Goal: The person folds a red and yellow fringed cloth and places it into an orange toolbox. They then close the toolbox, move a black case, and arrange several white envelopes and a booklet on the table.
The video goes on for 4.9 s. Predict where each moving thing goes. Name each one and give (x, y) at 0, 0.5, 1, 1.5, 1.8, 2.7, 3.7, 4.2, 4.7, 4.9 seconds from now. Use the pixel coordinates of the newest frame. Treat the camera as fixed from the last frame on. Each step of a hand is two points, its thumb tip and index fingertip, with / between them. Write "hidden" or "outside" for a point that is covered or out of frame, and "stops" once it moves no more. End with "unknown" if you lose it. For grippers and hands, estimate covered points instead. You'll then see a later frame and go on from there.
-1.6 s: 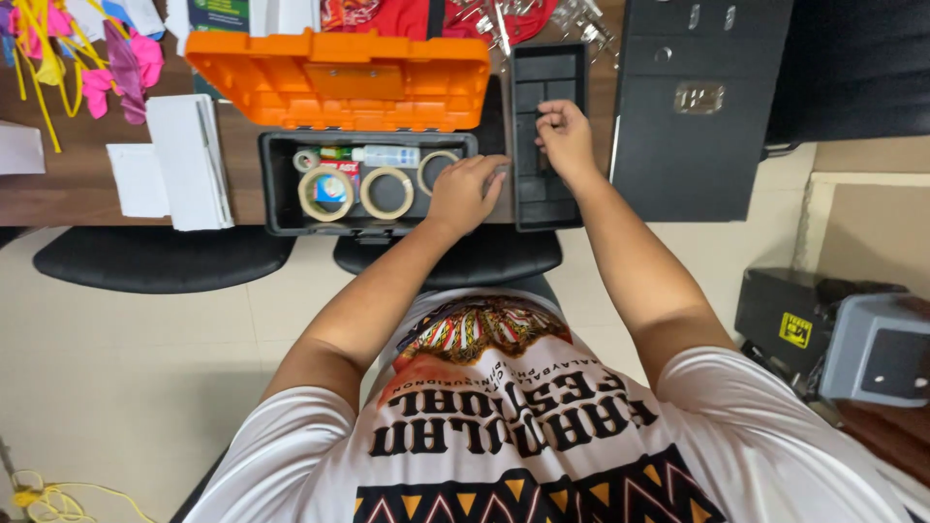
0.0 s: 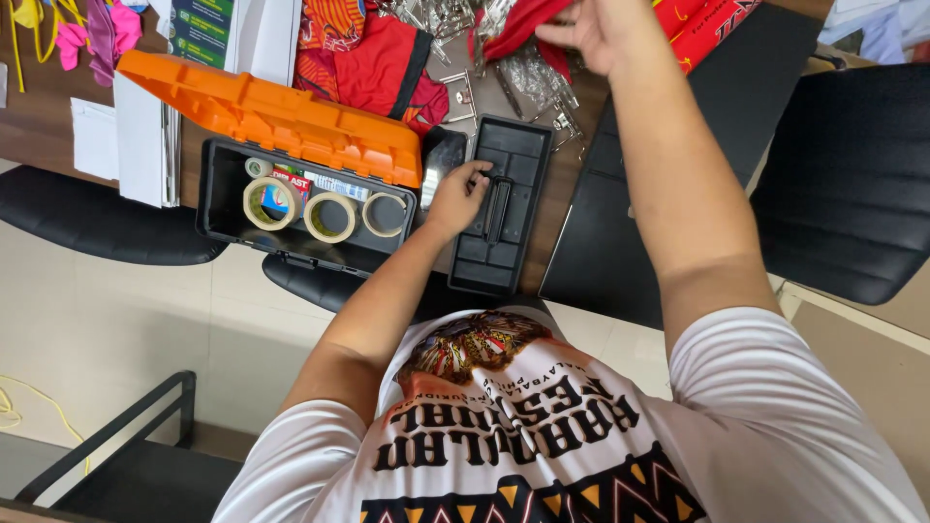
red cloth with yellow fringe: hidden hidden (495, 102) (404, 165) (351, 160) (340, 137) (369, 261) (427, 369) (368, 345) (366, 333)
left hand: (485, 181)/(487, 165) (479, 183)/(483, 167) (480, 159)/(476, 130) (425, 122)/(442, 89) (310, 105)/(331, 90) outside (360, 182)/(348, 151) (367, 252)/(394, 249) (393, 253)/(402, 208) (369, 263)/(393, 219)

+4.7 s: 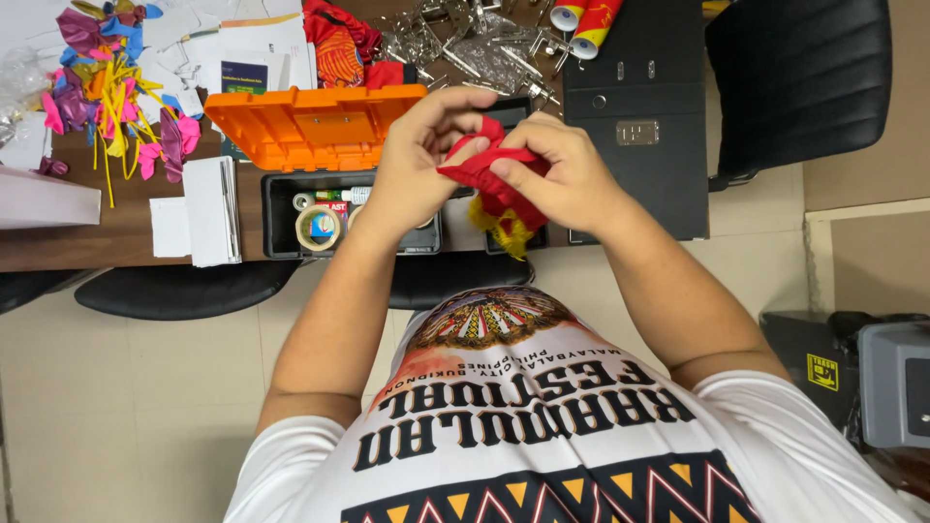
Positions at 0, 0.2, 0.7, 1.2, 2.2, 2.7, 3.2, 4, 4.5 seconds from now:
red cloth with yellow fringe: (497, 182) (493, 173) (490, 174) (494, 166) (402, 140) (413, 86) (424, 122) (422, 136) (479, 116)
left hand: (484, 148)/(487, 99) (467, 161)/(485, 103) (473, 162)/(488, 82) (466, 136)/(450, 107) (240, 38)/(252, 29) (185, 56)/(206, 46) (229, 74)/(239, 61) (269, 89)/(267, 84) (208, 62)/(223, 38)
right hand: (497, 169)/(507, 158) (506, 156)/(515, 140) (490, 160)/(492, 143) (490, 147)/(499, 133) (512, 206)/(515, 180) (573, 97)/(574, 77) (568, 104)/(550, 98) (572, 134)/(574, 123) (671, 112)/(618, 98)

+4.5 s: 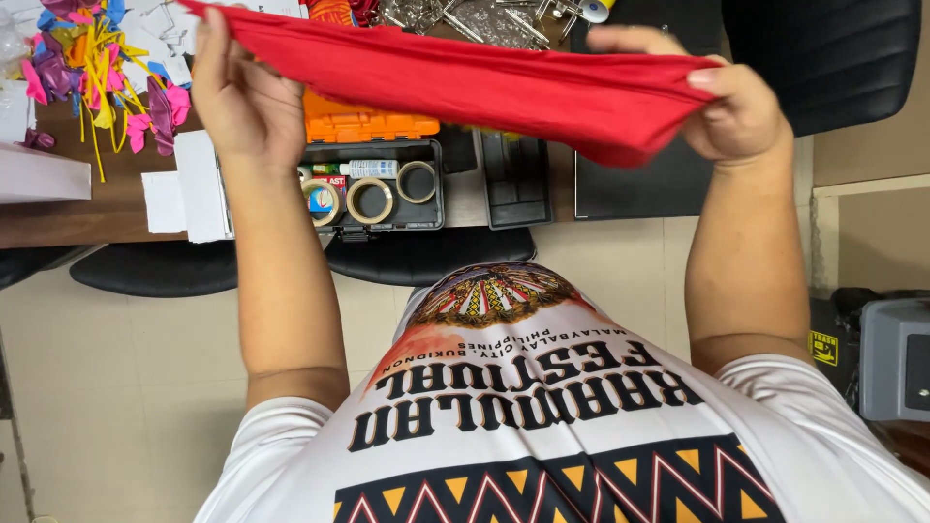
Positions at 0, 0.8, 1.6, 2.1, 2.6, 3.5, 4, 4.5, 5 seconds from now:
red cloth with yellow fringe: (487, 84) (567, 103) (468, 65) (463, 68) (492, 105) (468, 108) (534, 84) (505, 73) (476, 73)
left hand: (193, 20)/outside (363, 108)/(461, 99) (394, 75)/(388, 38) (349, 68)/(343, 63) (380, 111)/(377, 81) (402, 80)/(395, 32) (401, 103)/(415, 93) (376, 88)/(394, 95) (344, 54)/(411, 30)
right hand: (692, 83)/(636, 67) (696, 16)/(639, 15) (641, 31)/(635, 27) (661, 4)/(685, 35) outside/(759, 4) (576, 50)/(493, 65) (570, 66)/(565, 32) (573, 33)/(570, 51) (568, 24)/(566, 30)

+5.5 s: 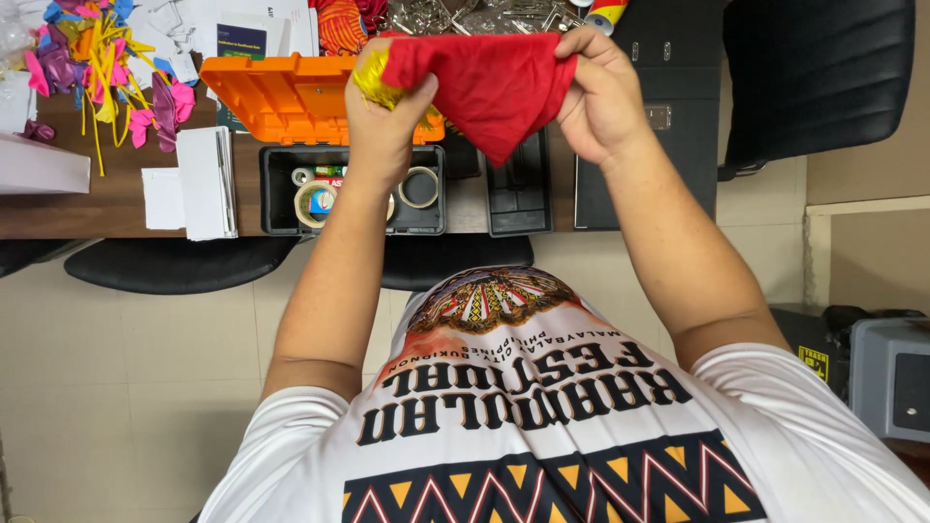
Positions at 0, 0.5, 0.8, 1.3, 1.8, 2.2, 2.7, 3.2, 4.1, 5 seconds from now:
red cloth with yellow fringe: (480, 87) (476, 112) (455, 110) (458, 118) (460, 117) (467, 116) (480, 133) (471, 131) (460, 134) (453, 154)
left hand: (430, 78)/(416, 47) (443, 74)/(416, 29) (413, 81)/(400, 6) (369, 122)/(414, 70) (395, 152)/(440, 81) (428, 119)/(431, 71) (446, 134)/(455, 112) (428, 121)/(450, 107) (441, 140)/(440, 111) (425, 128)/(437, 104)
right hand: (564, 56)/(566, 50) (556, 77)/(555, 26) (513, 98)/(498, 70) (521, 87)/(502, 58) (511, 74)/(503, 54) (534, 85)/(524, 64) (528, 92)/(510, 70) (522, 94)/(504, 71) (523, 131)/(497, 107) (533, 105)/(530, 110)

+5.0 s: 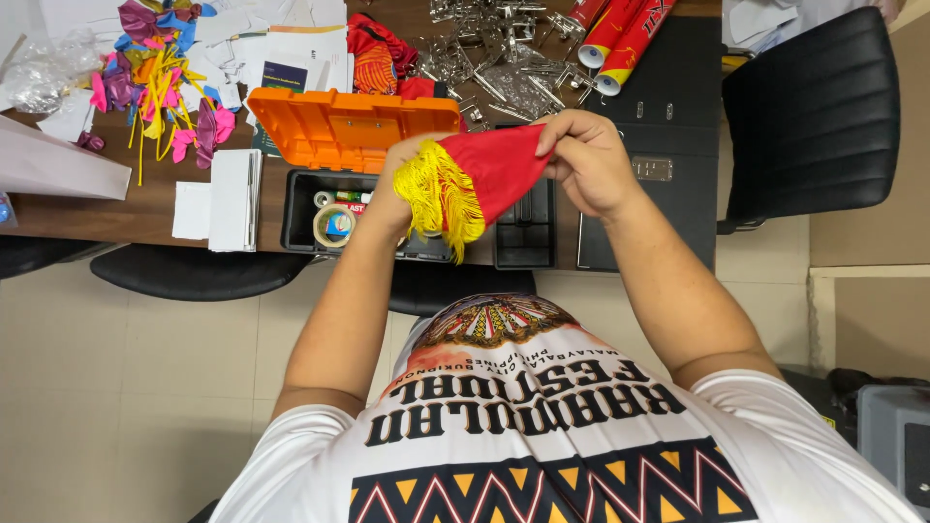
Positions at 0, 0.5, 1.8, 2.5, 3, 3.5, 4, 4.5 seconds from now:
red cloth with yellow fringe: (472, 182) (484, 169) (495, 168) (487, 169) (488, 169) (491, 163) (489, 181) (489, 195)
left hand: (449, 157)/(461, 136) (479, 180)/(479, 150) (481, 185)/(490, 173) (471, 176)/(485, 168) (470, 174)/(482, 164) (462, 168)/(463, 143) (452, 159)/(471, 147) (469, 197)/(464, 164)
right hand: (549, 144)/(546, 147) (536, 141)/(523, 111) (506, 174)/(499, 145) (513, 172)/(499, 160) (510, 177)/(500, 157) (517, 170)/(513, 147) (532, 166)/(516, 169) (532, 160)/(509, 133)

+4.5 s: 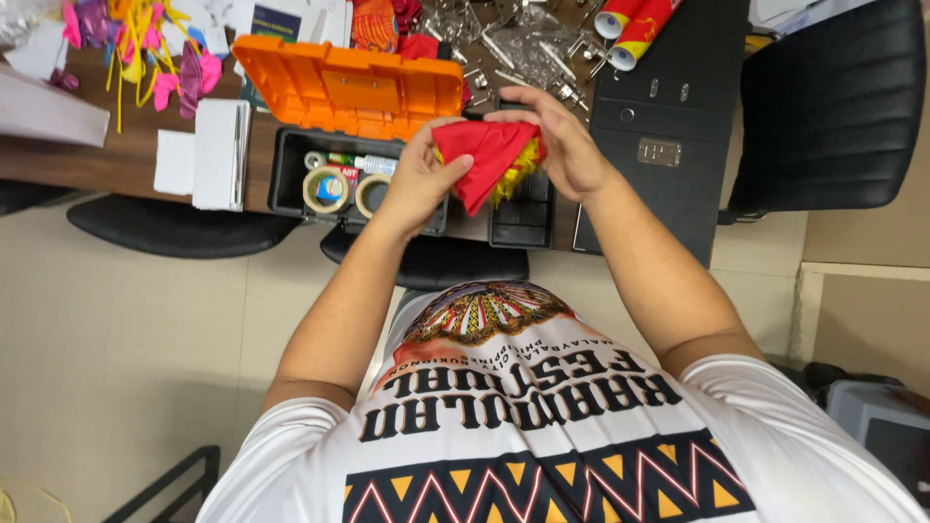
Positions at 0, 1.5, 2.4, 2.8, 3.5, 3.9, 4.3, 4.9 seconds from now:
red cloth with yellow fringe: (488, 160) (405, 170) (394, 172) (398, 170) (398, 170) (398, 170) hidden hidden
black plastic toolbox tray: (523, 177) (523, 177) (523, 177) (524, 164) (517, 167) (554, 164) (465, 183) (393, 179)
left hand: (468, 161)/(464, 126) (402, 167)/(399, 161) (379, 189)/(381, 160) (458, 184)/(465, 176) (493, 193)/(487, 186) (475, 166)/(481, 167) (367, 164)/(376, 146) (287, 161)/(284, 145)
right hand: (535, 123)/(513, 93) (419, 168)/(435, 140) (398, 193)/(410, 161) (533, 177)/(546, 167) (549, 231)/(552, 215) (604, 218)/(607, 201) (553, 166)/(545, 148) (473, 168)/(484, 142)

